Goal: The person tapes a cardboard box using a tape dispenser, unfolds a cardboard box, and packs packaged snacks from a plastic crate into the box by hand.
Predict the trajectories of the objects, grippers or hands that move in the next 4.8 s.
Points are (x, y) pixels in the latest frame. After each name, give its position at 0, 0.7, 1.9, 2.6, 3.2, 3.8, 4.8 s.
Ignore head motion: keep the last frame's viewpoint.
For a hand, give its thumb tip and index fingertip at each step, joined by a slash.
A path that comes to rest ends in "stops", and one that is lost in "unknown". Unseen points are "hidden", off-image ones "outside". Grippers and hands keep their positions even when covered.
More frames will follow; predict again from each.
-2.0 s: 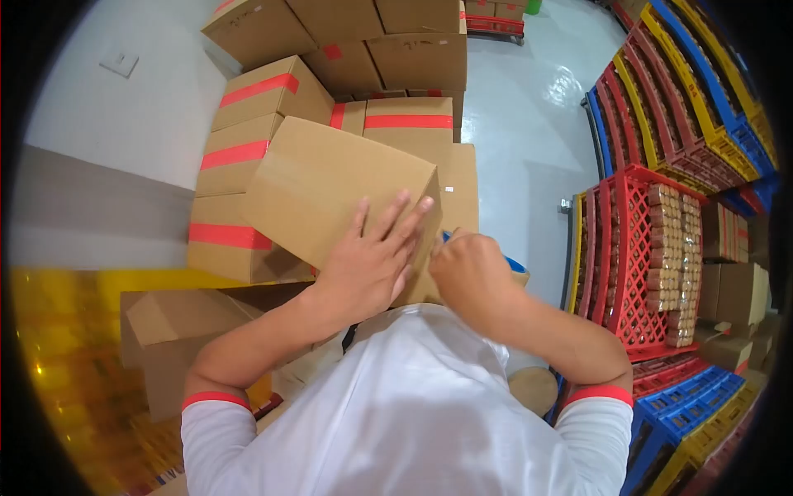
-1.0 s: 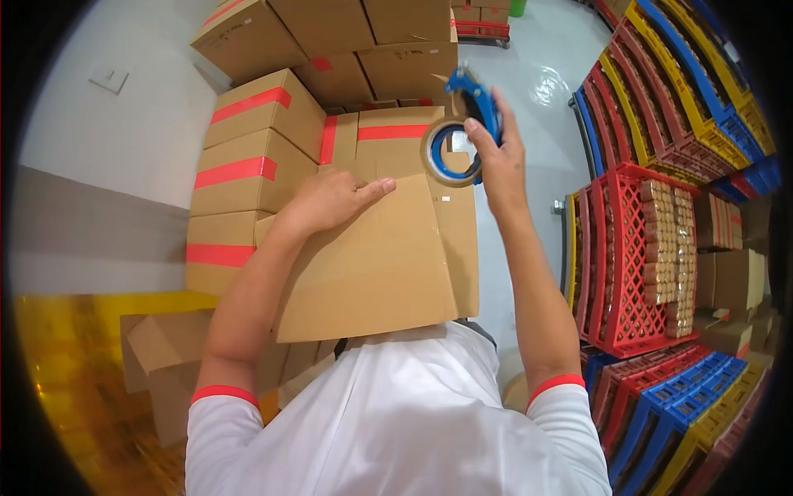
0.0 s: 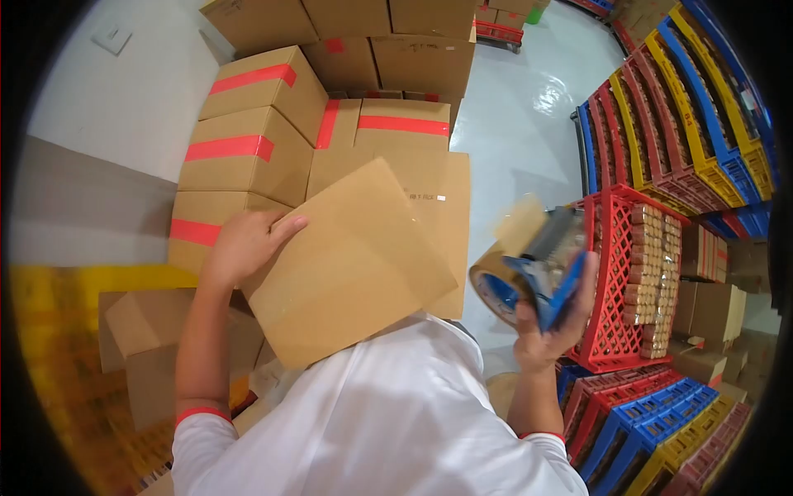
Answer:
blue tape dispenser: (530, 267) (255, 335) (278, 196) (292, 213) (458, 338) (539, 302) (232, 292)
plain cardboard box: (344, 263) (285, 271) (321, 256) (330, 255) (337, 258) (337, 254) (323, 259)
left hand: (301, 221)/(282, 226) (328, 229)/(389, 206) (326, 123)/(340, 119) (360, 110)/(375, 139) (409, 212)/(412, 149) (428, 269)/(448, 197) (319, 166)/(318, 178)
right hand: (500, 310)/(574, 257) (456, 298)/(485, 251) (373, 204)/(378, 151) (381, 208)/(382, 160) (467, 315)/(466, 271) (512, 274)/(530, 246) (410, 261)/(388, 190)

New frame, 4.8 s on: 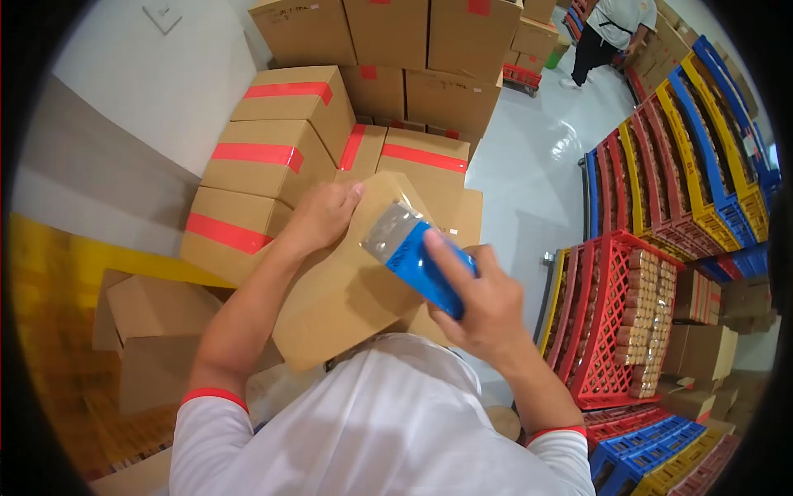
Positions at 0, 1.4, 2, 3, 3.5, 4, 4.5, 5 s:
blue tape dispenser: (419, 258) (477, 251) (451, 261) (450, 273) stops
plain cardboard box: (349, 273) (365, 276) (332, 277) (343, 280) (344, 279) (337, 273) (344, 260) (351, 275)
pen: hidden hidden hidden hidden hidden (529, 363) (552, 178) (540, 160)
left hand: (359, 185)/(354, 197) (381, 180)/(369, 199) (368, 196)/(336, 179) (330, 173)/(315, 183) (327, 174)/(316, 182) (346, 216)/(336, 179) (310, 182)/(285, 184) (370, 218)/(351, 183)
right hand: (443, 280)/(443, 216) (486, 240)/(472, 220) (460, 251)/(469, 245) (463, 383)/(464, 377) (466, 384)/(469, 385) (531, 361)/(536, 360) (568, 202)/(573, 211) (553, 198)/(560, 197)

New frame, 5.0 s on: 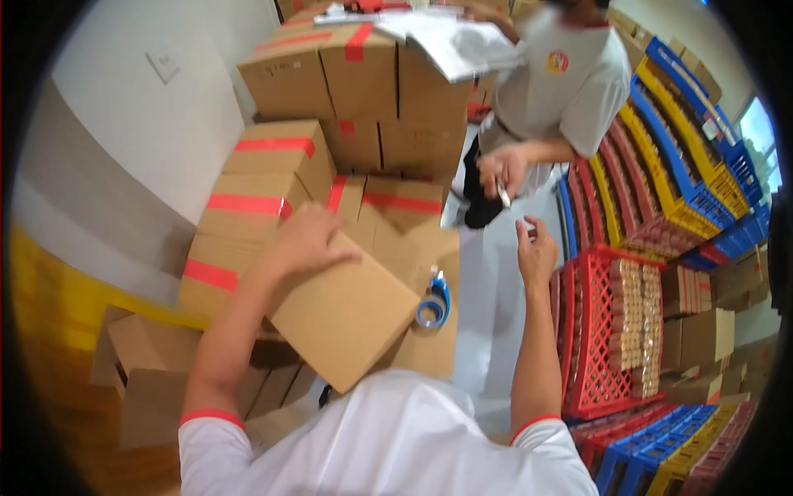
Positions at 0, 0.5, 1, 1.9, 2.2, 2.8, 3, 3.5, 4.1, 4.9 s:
blue tape dispenser: (434, 303) (437, 298) (505, 281) (411, 281) (335, 185) (416, 260) (390, 259) (355, 239) (362, 242) (443, 328)
plain cardboard box: (343, 308) (344, 315) (335, 312) (337, 320) (336, 317) (308, 307) (308, 307) (316, 306) (319, 309) (340, 305)
left hand: (357, 256)/(338, 227) (348, 242)/(314, 243) (313, 272)/(293, 264) (317, 269)/(307, 259) (323, 282)/(302, 261) (348, 225)/(381, 227) (356, 190)/(360, 199) (342, 208)/(340, 210) (326, 188)/(347, 204) (361, 204)/(364, 202)
right hand: (516, 222)/(524, 220) (443, 306)/(450, 297) (510, 286)/(515, 278) (421, 308)/(438, 258) (343, 201)/(348, 154) (426, 295)/(433, 247) (412, 298)/(411, 241) (371, 260)/(371, 218) (375, 266)/(376, 221) (455, 352)/(453, 313)

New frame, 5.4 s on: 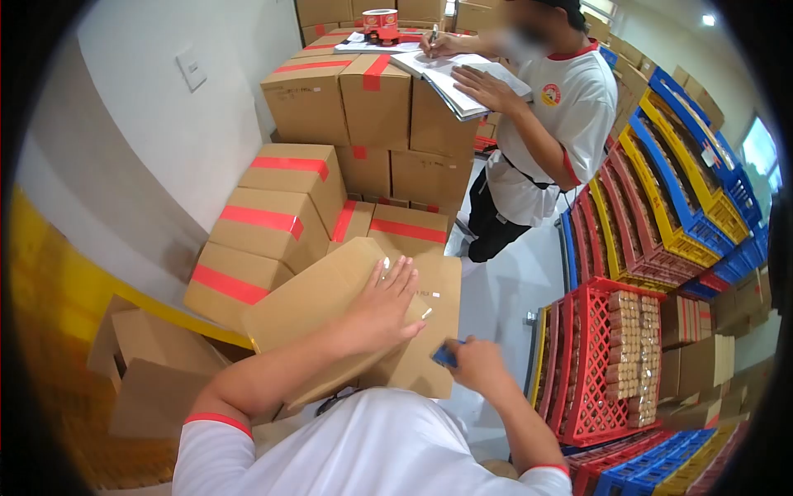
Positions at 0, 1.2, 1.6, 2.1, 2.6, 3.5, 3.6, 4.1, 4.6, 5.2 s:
blue tape dispenser: (447, 355) (444, 243) (356, 219) (437, 288) (414, 270) (428, 308) (424, 307) hidden hidden (425, 306)
plain cardboard box: (332, 322) (342, 318) (341, 329) (342, 328) (342, 329) (346, 326) (339, 326) (359, 294) (345, 283) (326, 328)
left hand: (422, 323)/(417, 268) (334, 256)/(332, 252) (345, 261)/(342, 268) (367, 252)/(369, 253) (369, 252)/(356, 265) (308, 323)/(295, 276) (275, 313)/(253, 277) (210, 299)/(241, 264) (245, 316)/(263, 298) (268, 360)/(237, 307)
right hand: (457, 367)/(452, 346) (441, 264)/(473, 217) (363, 232)/(361, 188) (447, 281)/(439, 270) (422, 262)/(415, 248) (434, 305)/(443, 311) (429, 301)/(442, 303) (486, 266)/(453, 251) (430, 332)/(417, 316) (393, 321)/(400, 335)

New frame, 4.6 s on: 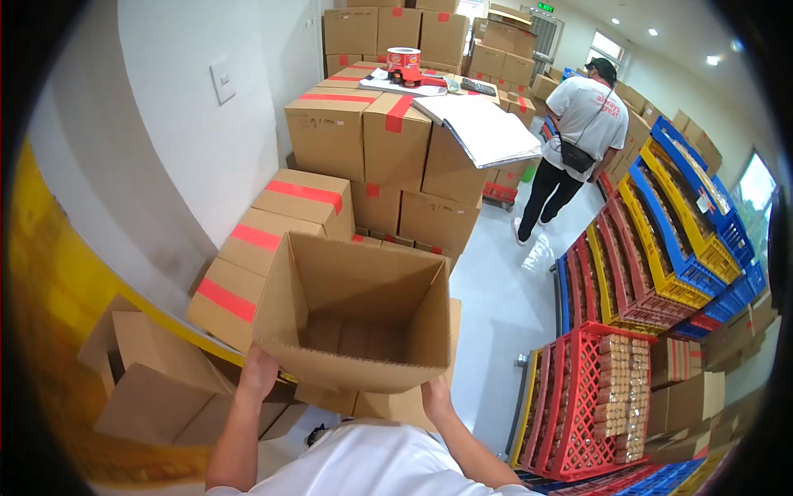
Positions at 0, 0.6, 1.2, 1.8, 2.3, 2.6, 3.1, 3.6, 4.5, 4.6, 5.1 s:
plain cardboard box: (356, 316) (336, 357) (335, 360) (351, 356) (210, 331) (58, 318) (68, 335) (85, 324) (85, 336) stops
left hand: (255, 337)/(274, 322) (277, 383)/(250, 328) (236, 337)/(259, 328) (259, 394)/(285, 371) (235, 490)/(154, 419) (92, 451)/(75, 419) (90, 419)/(86, 408) (112, 435)/(117, 427) unknown
right hand: (433, 368)/(422, 352) (405, 356)/(409, 369) (423, 346)/(414, 342) (418, 366)/(403, 362) (357, 450)/(379, 358) (156, 389)/(147, 350) (110, 370)/(113, 345) (146, 394)/(144, 352) (87, 327)/(82, 288) (177, 344)/(164, 301) (421, 359)/(442, 350)

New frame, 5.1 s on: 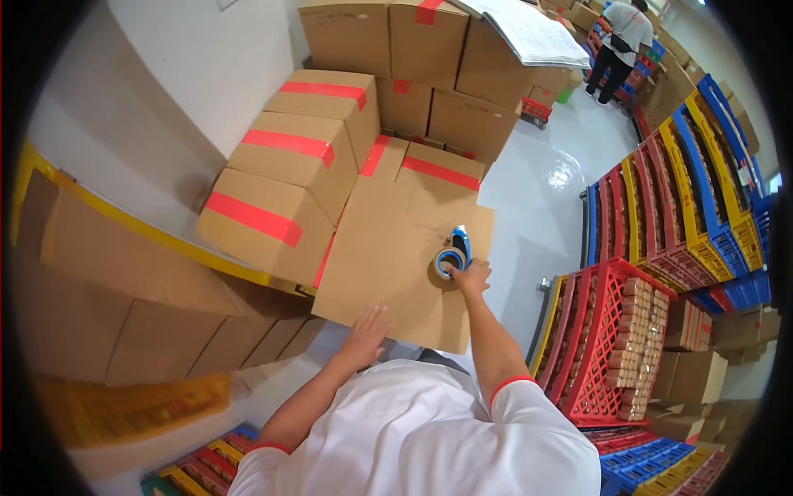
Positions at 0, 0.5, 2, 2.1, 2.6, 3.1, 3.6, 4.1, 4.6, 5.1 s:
blue tape dispenser: (454, 255) (503, 263) (539, 210) (554, 215) (419, 167) (363, 177) (365, 169) (383, 150) (354, 245) (448, 186)
cardboard box with small white sticker: (399, 263) (407, 262) (414, 221) (414, 225) (398, 223) (368, 230) (387, 238) (383, 244) (390, 242) (377, 241)
left hand: (381, 349)/(393, 320) (409, 323)/(426, 306) (393, 222)/(391, 206) (392, 216)/(368, 198) (391, 296)/(368, 264) (340, 288)/(320, 272) (294, 199)/(283, 182) (357, 217)/(354, 177) (338, 180)/(312, 152) (332, 184)/(316, 168)
right hand: (448, 271)/(471, 263) (501, 271)/(502, 272) (563, 211)/(550, 190) (579, 215)/(559, 206) (433, 148)/(439, 136) (377, 175)/(392, 161) (379, 171)/(379, 151) (388, 165)/(404, 144) (363, 248)/(385, 218) (470, 193)/(463, 172)

